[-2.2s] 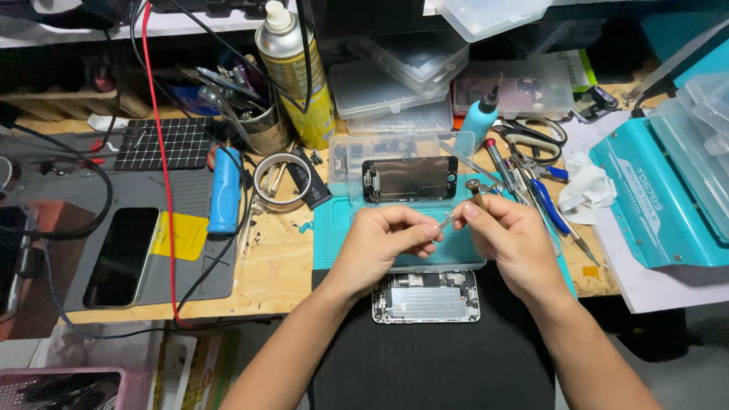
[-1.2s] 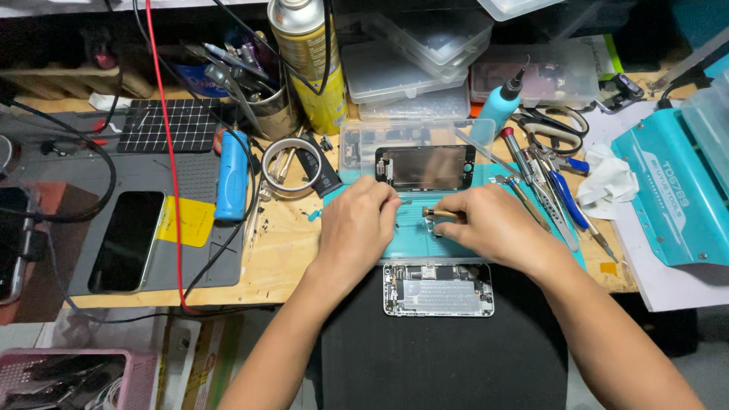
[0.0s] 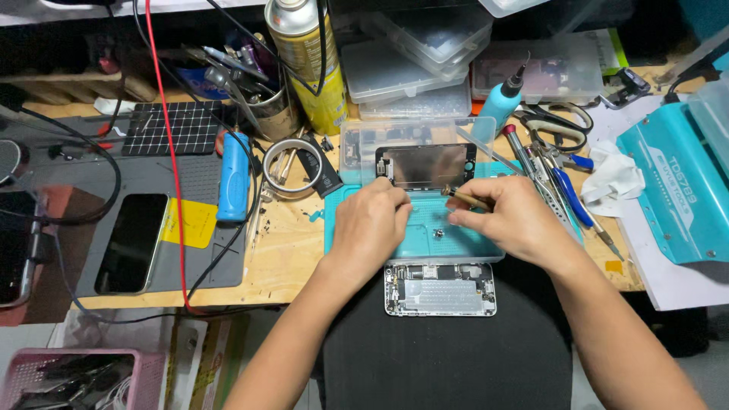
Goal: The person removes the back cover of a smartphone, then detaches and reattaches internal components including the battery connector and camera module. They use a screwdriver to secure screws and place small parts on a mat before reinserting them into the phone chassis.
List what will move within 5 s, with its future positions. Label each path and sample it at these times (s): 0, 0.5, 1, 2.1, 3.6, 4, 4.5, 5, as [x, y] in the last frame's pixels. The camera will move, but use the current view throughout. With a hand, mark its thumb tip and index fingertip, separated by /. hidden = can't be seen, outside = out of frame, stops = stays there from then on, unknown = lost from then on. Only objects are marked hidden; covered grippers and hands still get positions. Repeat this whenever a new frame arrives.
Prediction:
open silver smartphone chassis: [440, 289] [443, 289] [451, 304] [422, 195] [433, 218] [425, 205] [428, 192] [430, 202]
brass-coloured precision screwdriver: [468, 199] [475, 206] [491, 220] [505, 200] [497, 194] [490, 194] [496, 187] [538, 167]
small silver SIM tray: hidden hidden [461, 228] [463, 197] [464, 210] [455, 200] hidden hidden
left hand: [411, 206]/[406, 206] [439, 314]/[431, 291] [434, 336]/[433, 332] [433, 190]/[423, 167] [441, 210]/[442, 196] [434, 197]/[432, 180] [448, 197]/[447, 186] [441, 202]/[437, 188]
right hand: [451, 220]/[454, 212] [460, 223]/[461, 209] [470, 233]/[468, 230] [477, 209]/[478, 198] [472, 210]/[469, 207] [465, 208]/[460, 202] [476, 194]/[476, 181] [509, 176]/[502, 160]

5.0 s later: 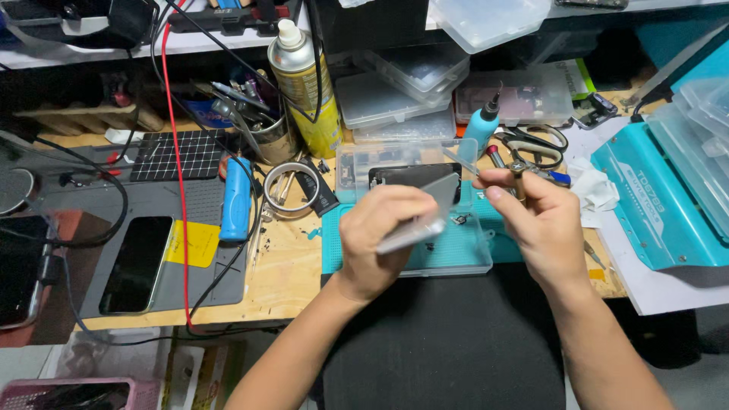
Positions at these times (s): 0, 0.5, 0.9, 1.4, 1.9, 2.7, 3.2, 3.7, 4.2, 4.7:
open silver smartphone chassis: [419, 216] [423, 226] [425, 236] [420, 234] [408, 224] [408, 226] [413, 231] [418, 239] [440, 258] [438, 258]
brass-coloured precision screwdriver: [519, 183] [500, 203] [491, 224] [487, 225] [495, 216] [484, 221] [483, 226] [476, 231] [494, 223] [496, 224]
left hand: [430, 217]/[425, 204] [421, 221]/[415, 208] [431, 230]/[430, 220] [427, 225]/[425, 218] [430, 222]/[428, 204] [434, 224]/[431, 207] [430, 224]/[423, 212] [419, 224]/[421, 213] [442, 233]/[442, 219] [441, 232]/[442, 218]
right hand: [494, 193]/[487, 178] [467, 217]/[463, 204] [457, 240]/[466, 237] [457, 237]/[455, 228] [465, 232]/[463, 224] [452, 231]/[455, 233] [456, 237]/[457, 232] [448, 240]/[447, 236] [460, 228]/[458, 223] [461, 229]/[460, 221]

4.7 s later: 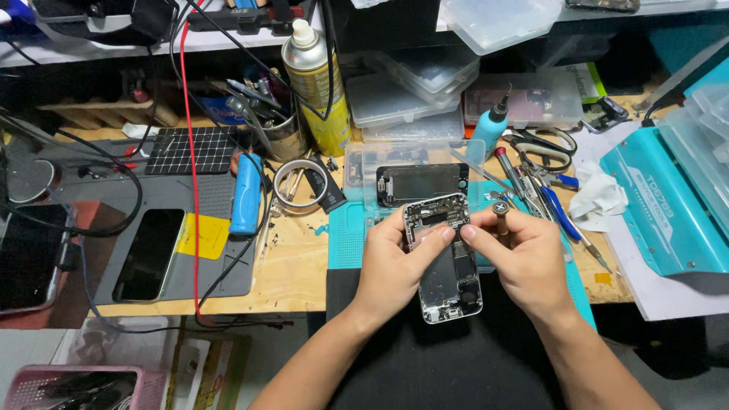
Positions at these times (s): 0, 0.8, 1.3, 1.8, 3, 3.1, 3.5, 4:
open silver smartphone chassis: [443, 259] [450, 248] [451, 252] [450, 251] [438, 239] [439, 240] [460, 289] [454, 284]
brass-coloured precision screwdriver: [502, 225] [492, 224] [500, 211] [503, 212] [502, 222] [503, 222] [510, 252] [518, 235]
left hand: [447, 232]/[448, 218] [438, 232]/[445, 215] [437, 230]/[445, 218] [435, 230]/[445, 216] [413, 223]/[422, 211] [416, 225]/[424, 210] [375, 222]/[368, 187] [420, 265]/[420, 236]
right hand: [467, 230]/[466, 222] [456, 229]/[466, 212] [471, 226]/[472, 224] [472, 226]/[473, 226] [469, 245]/[470, 235] [468, 246]/[468, 236] [484, 272]/[483, 261] [497, 251]/[487, 248]

